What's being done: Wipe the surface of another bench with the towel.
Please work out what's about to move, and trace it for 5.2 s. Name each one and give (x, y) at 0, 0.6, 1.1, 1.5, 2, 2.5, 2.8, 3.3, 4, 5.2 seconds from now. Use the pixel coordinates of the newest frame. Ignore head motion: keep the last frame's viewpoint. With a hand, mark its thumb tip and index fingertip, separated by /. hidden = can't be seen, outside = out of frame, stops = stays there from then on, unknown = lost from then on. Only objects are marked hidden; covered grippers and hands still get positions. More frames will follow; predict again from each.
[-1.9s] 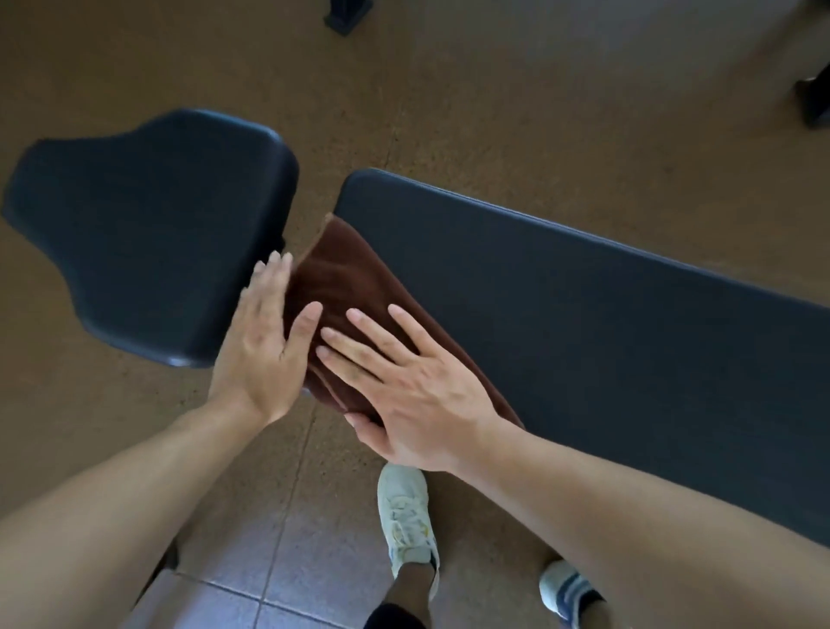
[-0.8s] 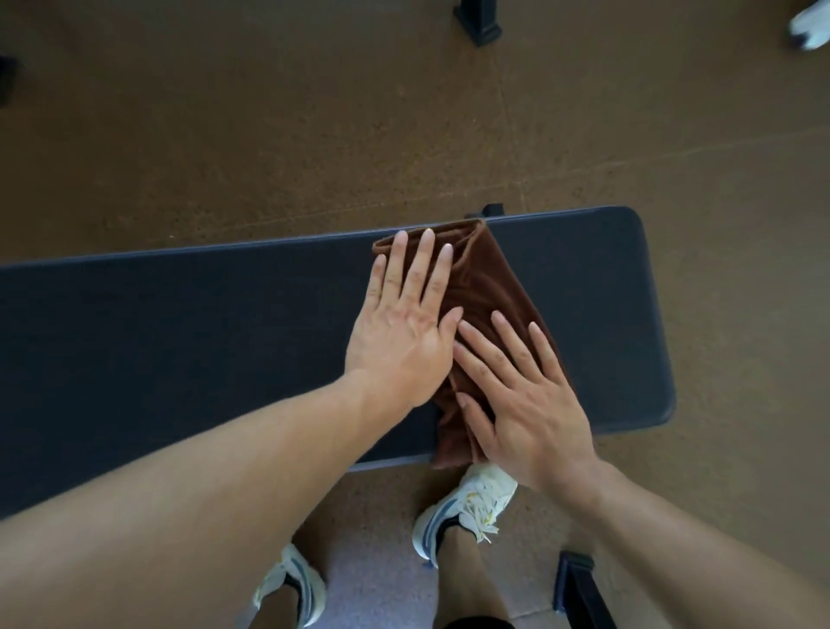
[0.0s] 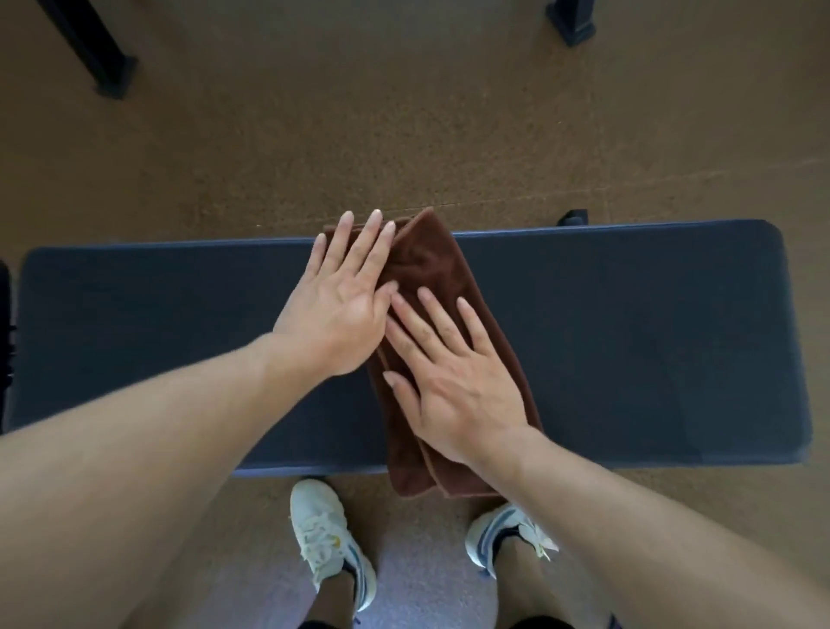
brown towel: (428, 331) (656, 331) (766, 333) (634, 404) (379, 402) (599, 381) (757, 344) (751, 342) (754, 322) (560, 379)
left hand: (389, 276)/(383, 219) (621, 207)/(601, 204) (770, 316)/(770, 253) (613, 417)/(600, 351) (353, 426)/(318, 370) (592, 402)/(552, 336) (755, 347)/(740, 284) (794, 231)/(753, 190) (762, 303)/(750, 247) (531, 392)/(533, 338)
right hand: (395, 369)/(392, 309) (650, 271)/(632, 227) (738, 392)/(759, 337) (611, 485)/(608, 431) (432, 470)/(371, 437) (615, 465)/(592, 411) (740, 434)/(746, 375) (745, 314)/(803, 247) (741, 386)/(752, 318) (532, 437)/(539, 378)

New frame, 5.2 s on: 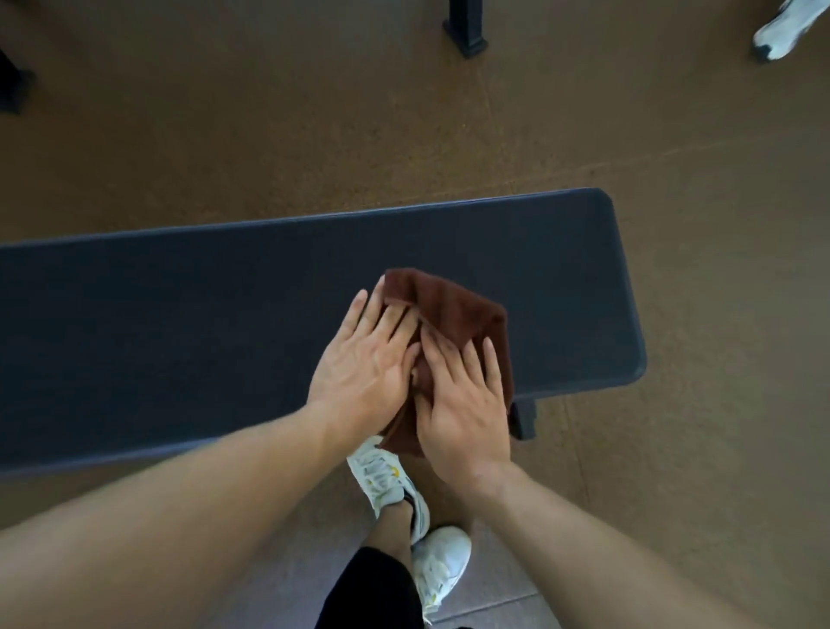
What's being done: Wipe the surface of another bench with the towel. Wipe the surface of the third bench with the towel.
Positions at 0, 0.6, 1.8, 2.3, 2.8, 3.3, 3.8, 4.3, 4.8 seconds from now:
brown towel: (441, 331) (386, 313) outside outside hidden hidden hidden hidden hidden
left hand: (414, 343)/(417, 299) (364, 274)/(362, 225) outside outside unknown
right hand: (420, 384)/(426, 334) (375, 304)/(374, 252) outside outside unknown

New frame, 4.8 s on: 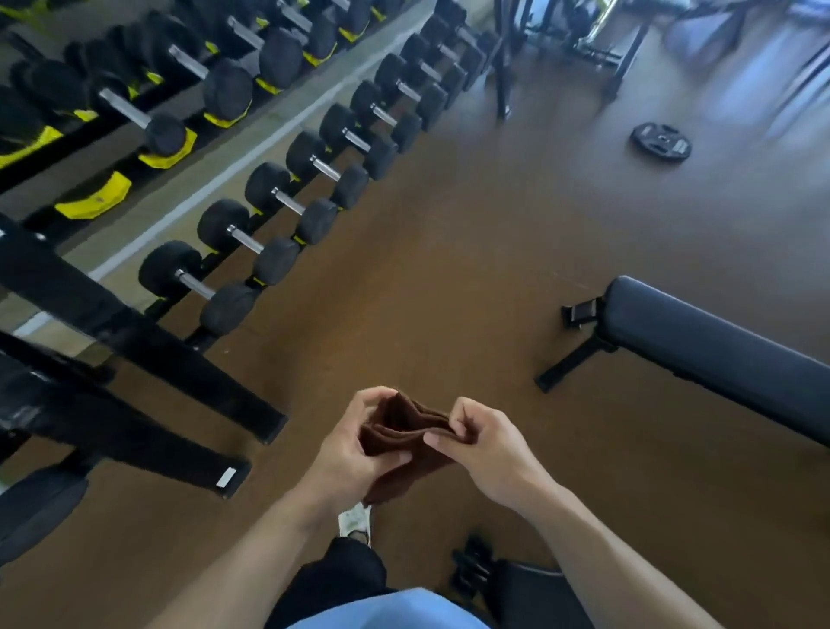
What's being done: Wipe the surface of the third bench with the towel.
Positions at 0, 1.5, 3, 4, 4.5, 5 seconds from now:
brown towel: (405, 441) (673, 242) (620, 299) (633, 295) (623, 297) (619, 312)
left hand: (411, 460)/(402, 406) (665, 223)/(668, 224) (610, 270)/(603, 265) (632, 295)/(620, 286) (618, 311)/(602, 302) (616, 317)/(611, 301)
right hand: (430, 433)/(468, 439) (695, 237)/(687, 233) (612, 278)/(617, 271) (627, 303)/(631, 291) (615, 292)/(615, 281) (612, 330)/(616, 316)

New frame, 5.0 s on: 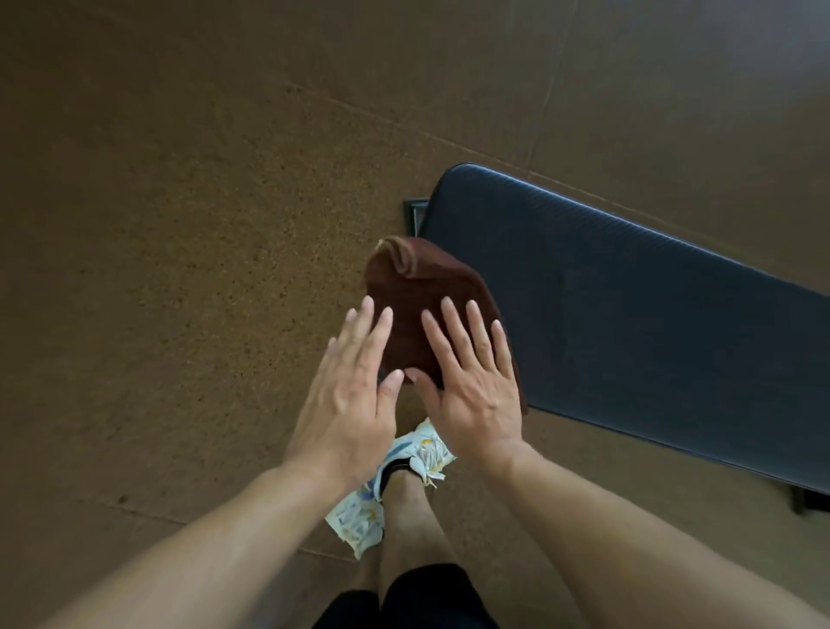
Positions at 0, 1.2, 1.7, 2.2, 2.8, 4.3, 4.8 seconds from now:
brown towel: (428, 318) (560, 336) (616, 296) (649, 348) (689, 339) outside (748, 333)
left hand: (397, 365)/(388, 303) (536, 393)/(536, 345) (621, 260)/(626, 211) (646, 343)/(633, 305) (703, 387)/(677, 303) (606, 419)/(586, 348) (602, 418)/(589, 349)
right hand: (416, 367)/(434, 312) (545, 394)/(563, 349) (637, 271)/(650, 232) (648, 344)/(655, 312) (701, 322)/(714, 284) outside (707, 362)/(744, 320)

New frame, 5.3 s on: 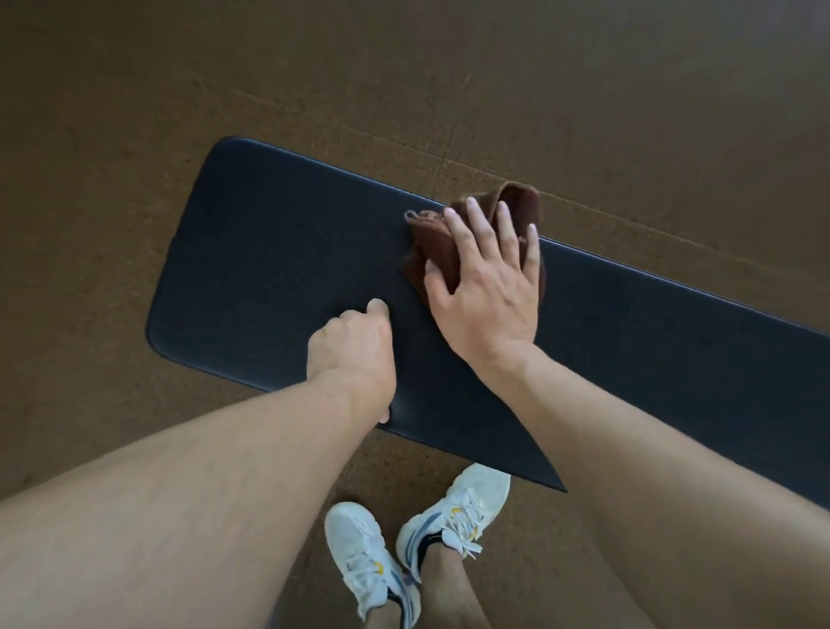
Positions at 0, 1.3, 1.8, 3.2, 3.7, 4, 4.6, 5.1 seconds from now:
brown towel: (477, 246) (597, 450) (647, 309) (775, 349) outside outside outside (763, 431)
left hand: (378, 419)/(366, 337) (465, 473)/(456, 392) (503, 524)/(492, 438) (681, 421)/(671, 342) (734, 420)/(656, 340) (744, 436)/(664, 343) (715, 414)/(646, 339) (554, 553)/(500, 485)
right hand: (431, 262)/(449, 213) (550, 464)/(574, 412) (606, 302)/(625, 260) (728, 332)/(741, 294) (781, 480)/(777, 417) (812, 394)/(819, 338) outside (721, 427)/(752, 381)

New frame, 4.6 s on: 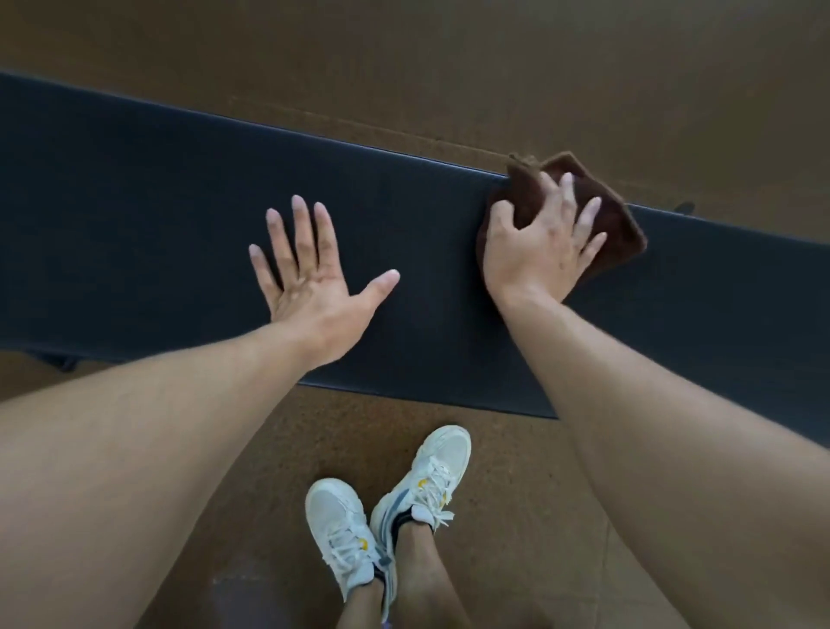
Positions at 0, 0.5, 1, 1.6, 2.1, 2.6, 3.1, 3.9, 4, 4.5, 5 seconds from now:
brown towel: (558, 223) (442, 278) (281, 296) (670, 212) (724, 297) (752, 390) (825, 259) outside outside (692, 213) (815, 356)
left hand: (394, 270)/(318, 205) (171, 430)/(132, 376) (273, 467)/(227, 417) (583, 370)/(560, 297) (645, 326)/(648, 269) (699, 396)/(678, 280) (677, 402)/(663, 282) (700, 405)/(658, 291) (685, 408)/(635, 300) (686, 399)/(672, 283) (635, 481)/(613, 399)
right hand: (507, 207)/(540, 178) (398, 281)/(433, 233) (278, 368)/(258, 314) (625, 203)/(635, 182) (684, 329)/(689, 279) (705, 431)/(716, 376) (782, 261)/(799, 229) outside outside (674, 208)/(675, 216) (773, 388)/(777, 340)

